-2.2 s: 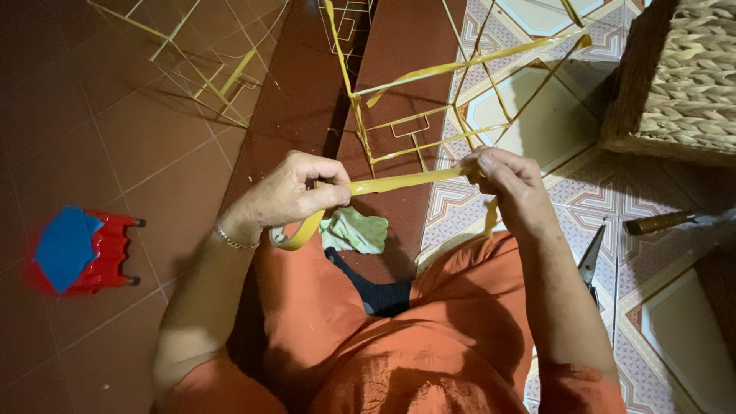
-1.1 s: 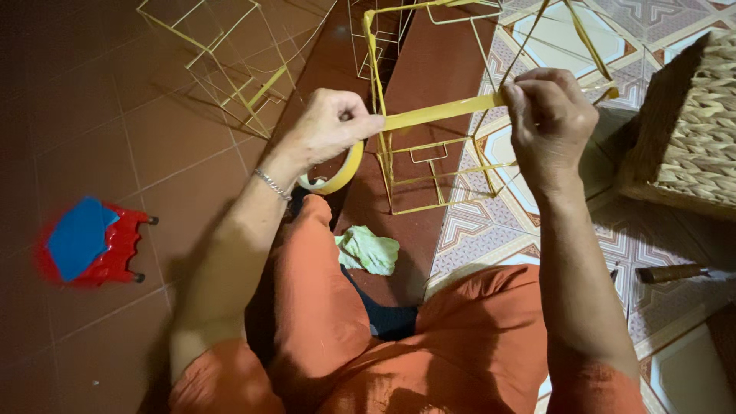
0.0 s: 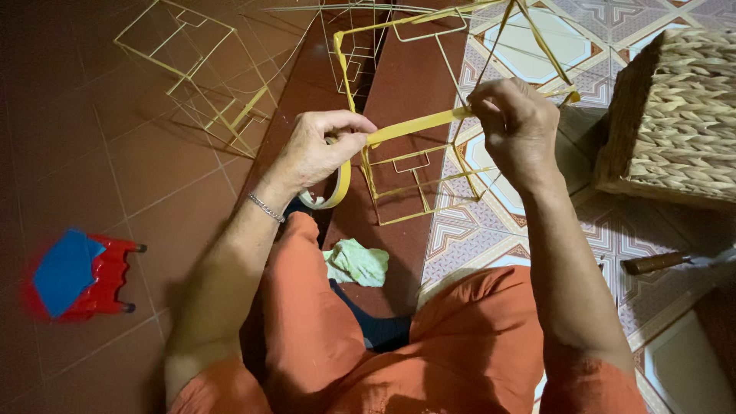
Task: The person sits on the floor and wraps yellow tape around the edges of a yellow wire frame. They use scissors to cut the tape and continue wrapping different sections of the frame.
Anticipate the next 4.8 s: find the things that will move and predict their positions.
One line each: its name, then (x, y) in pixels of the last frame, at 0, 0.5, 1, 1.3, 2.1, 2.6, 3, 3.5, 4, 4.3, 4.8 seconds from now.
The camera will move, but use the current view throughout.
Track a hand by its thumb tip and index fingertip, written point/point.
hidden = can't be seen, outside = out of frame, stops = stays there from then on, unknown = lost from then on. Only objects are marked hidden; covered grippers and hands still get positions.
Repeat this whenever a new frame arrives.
roll of yellow tape: (323, 182) (321, 188) (287, 152) (298, 166) (328, 200) (331, 199) (333, 201) (331, 197) (344, 193) (360, 176) hidden
taped yellow wire frame: (443, 109) (442, 111) (438, 111) (439, 111) (438, 109) (444, 106) (444, 109) (438, 110) (439, 113) (446, 113) (473, 103)
crumpled yellow tape scrap: hidden hidden hidden hidden hidden hidden hidden (487, 114) (501, 124) (487, 122) (502, 111)
left hand: (364, 139)/(374, 131) (358, 138)/(369, 135) (371, 137)/(357, 144) (365, 141)/(365, 139) (375, 157)/(365, 152) (371, 153)/(372, 146) (373, 151)/(371, 153) (371, 146)/(366, 150) (367, 151)/(366, 148) (367, 158)/(365, 121) (463, 140)/(487, 104)
right hand: (477, 98)/(472, 97) (459, 112)/(460, 108) (465, 114)/(461, 119) (446, 129)/(465, 123) (449, 124)/(469, 124) (467, 122)/(475, 105) (482, 115)/(482, 105) (496, 110)/(502, 102) (538, 108)/(543, 92) (574, 150)/(567, 146) (574, 347)/(592, 341)

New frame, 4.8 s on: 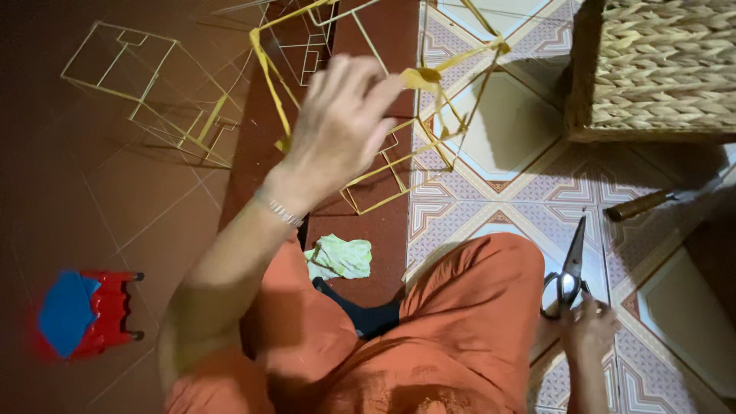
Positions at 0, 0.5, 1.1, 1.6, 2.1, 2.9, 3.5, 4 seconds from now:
taped yellow wire frame: (377, 86) (378, 90) (374, 96) (367, 96) (353, 98) (352, 96) (352, 96) (360, 95)
large black scissors: (569, 276) (571, 271) (560, 243) (452, 176) (426, 144) (489, 204) (557, 287) (554, 291)
crumpled yellow tape scrap: (428, 86) (429, 97) (414, 79) (418, 64) (426, 78) (379, 141) (376, 274) (376, 274)
left hand: (387, 124)/(395, 85) (422, 83)/(432, 71) (401, 65)/(415, 60) (407, 54)/(413, 55) (411, 69)/(417, 67) (355, 126)/(365, 124) (373, 174)/(371, 179) (376, 99)/(377, 98)
right hand: (568, 305)/(585, 296) (553, 309)/(580, 291) (530, 268)/(574, 244) (431, 225)/(469, 167) (403, 192)/(435, 128) (474, 235)/(500, 193) (549, 308)/(578, 297) (539, 310)/(572, 296)

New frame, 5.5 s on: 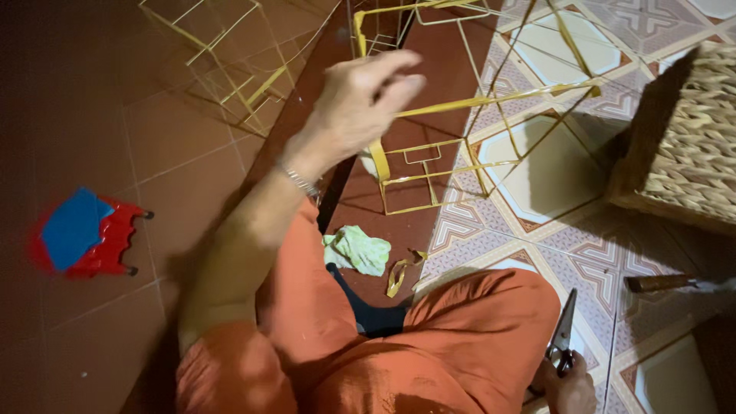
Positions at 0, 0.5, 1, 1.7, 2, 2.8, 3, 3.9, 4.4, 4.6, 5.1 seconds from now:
roll of yellow tape: (375, 159) (357, 150) (356, 170) (352, 142) (344, 146) (323, 138) (324, 142) (328, 159) (322, 147) hidden hidden
large black scissors: (560, 343) (567, 342) (598, 348) (555, 286) (496, 266) (476, 260) (469, 263) (459, 264) (421, 232) (419, 228) (406, 204)
left hand: (421, 83)/(418, 56) (390, 148)/(367, 113) (375, 138)/(377, 134) (392, 162)/(362, 112) (364, 152)/(360, 113) (368, 140)/(368, 124) (368, 127)/(369, 128) (363, 133)/(368, 128) (360, 134)/(359, 132) stops
right hand: (540, 356)/(576, 347) (540, 352)/(569, 346) (588, 341)/(601, 340) (546, 300)/(562, 280) (493, 282)/(501, 264) (473, 286)/(476, 258) (467, 295)/(468, 258) (467, 283)/(454, 257) (439, 264)/(417, 222) (436, 260)/(417, 221) (418, 231)/(407, 196)

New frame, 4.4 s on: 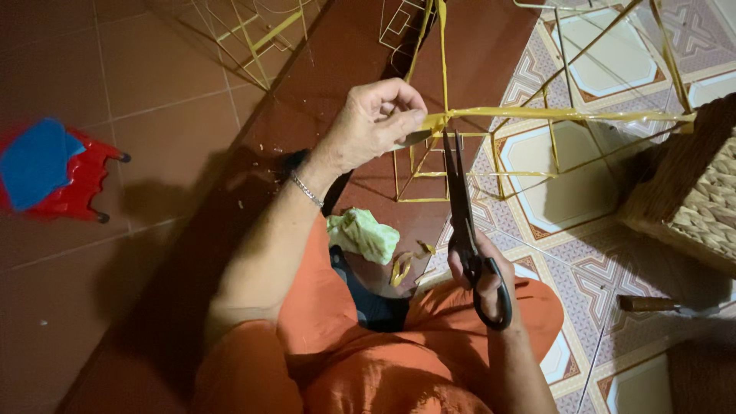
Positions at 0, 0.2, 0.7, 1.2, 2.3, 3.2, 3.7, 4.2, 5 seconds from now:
roll of yellow tape: (411, 133) hidden hidden hidden (390, 133) (409, 157) (387, 157) (420, 141) (387, 149)
large black scissors: (467, 236) (464, 232) (454, 203) (443, 192) (449, 180) (407, 262) (452, 274) (471, 269) (463, 240)
left hand: (422, 117)/(420, 114) (423, 124)/(423, 117) (426, 122)/(424, 119) (424, 121)/(422, 121) (417, 132)/(412, 133) (431, 151)/(424, 149) (415, 152)/(412, 147) (424, 141)/(426, 134) (416, 145)/(417, 141)
right hand: (496, 278)/(455, 221) (493, 273)/(455, 220) (477, 239)/(450, 192) (448, 227)/(444, 182) (454, 205)/(446, 169) (406, 275)/(418, 247) (450, 289)/(452, 262) (484, 302)/(464, 261) (494, 270)/(446, 231)

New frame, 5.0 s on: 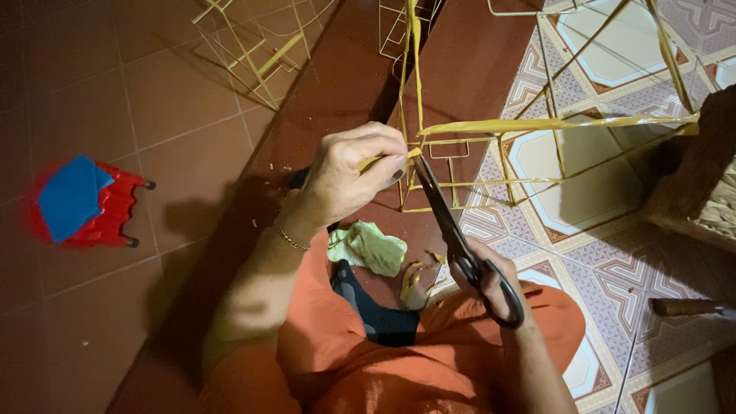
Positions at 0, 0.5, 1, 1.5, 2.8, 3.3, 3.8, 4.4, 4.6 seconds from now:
roll of yellow tape: (373, 164) (372, 169) (368, 162) (362, 163) (396, 165) (406, 171) (417, 176) (396, 159) (389, 129)
taped yellow wire frame: (541, 101) (541, 101) (541, 101) (541, 101) (541, 101) (533, 110) (533, 104) (511, 100) (510, 111)
large black scissors: (460, 248) (437, 219) (430, 215) (423, 213) (414, 265) stops
left hand: (401, 158)/(402, 154) (403, 159)/(406, 153) (400, 154)/(401, 150) (390, 155)/(390, 151) (417, 155)/(416, 153) (452, 141)/(453, 135) (452, 136)/(451, 135) (429, 117)/(426, 119) (416, 83)/(415, 84)
right hand: (495, 277)/(450, 237) (463, 242)/(424, 207) (448, 242)/(417, 204) (426, 231)/(418, 203) (441, 240)/(435, 233) (483, 122)/(495, 116) (491, 140)/(520, 117) (675, 92)/(682, 66) (615, 171)/(618, 146)

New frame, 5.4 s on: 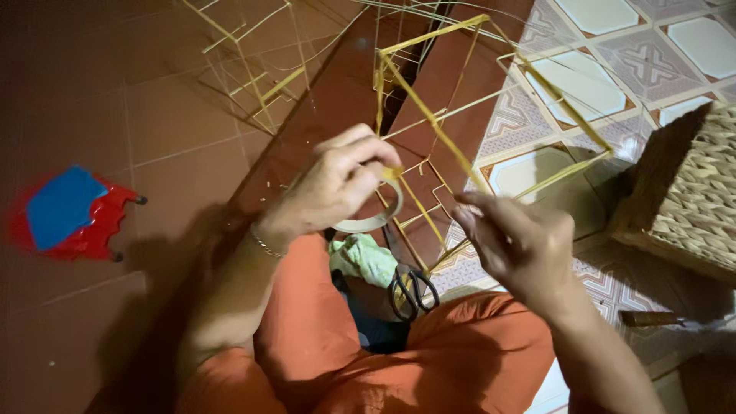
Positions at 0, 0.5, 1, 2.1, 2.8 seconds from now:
roll of yellow tape: (368, 201) (382, 194) (395, 186) (398, 132) (399, 136)
left hand: (377, 165)/(390, 163) (403, 185)/(418, 172) (408, 211)/(404, 174) (419, 133)/(397, 135) (417, 134)/(406, 125)
right hand: (460, 213)/(460, 192) (426, 191)/(426, 181) (451, 162)/(445, 162) (515, 79)/(522, 83) (509, 80)/(512, 84)

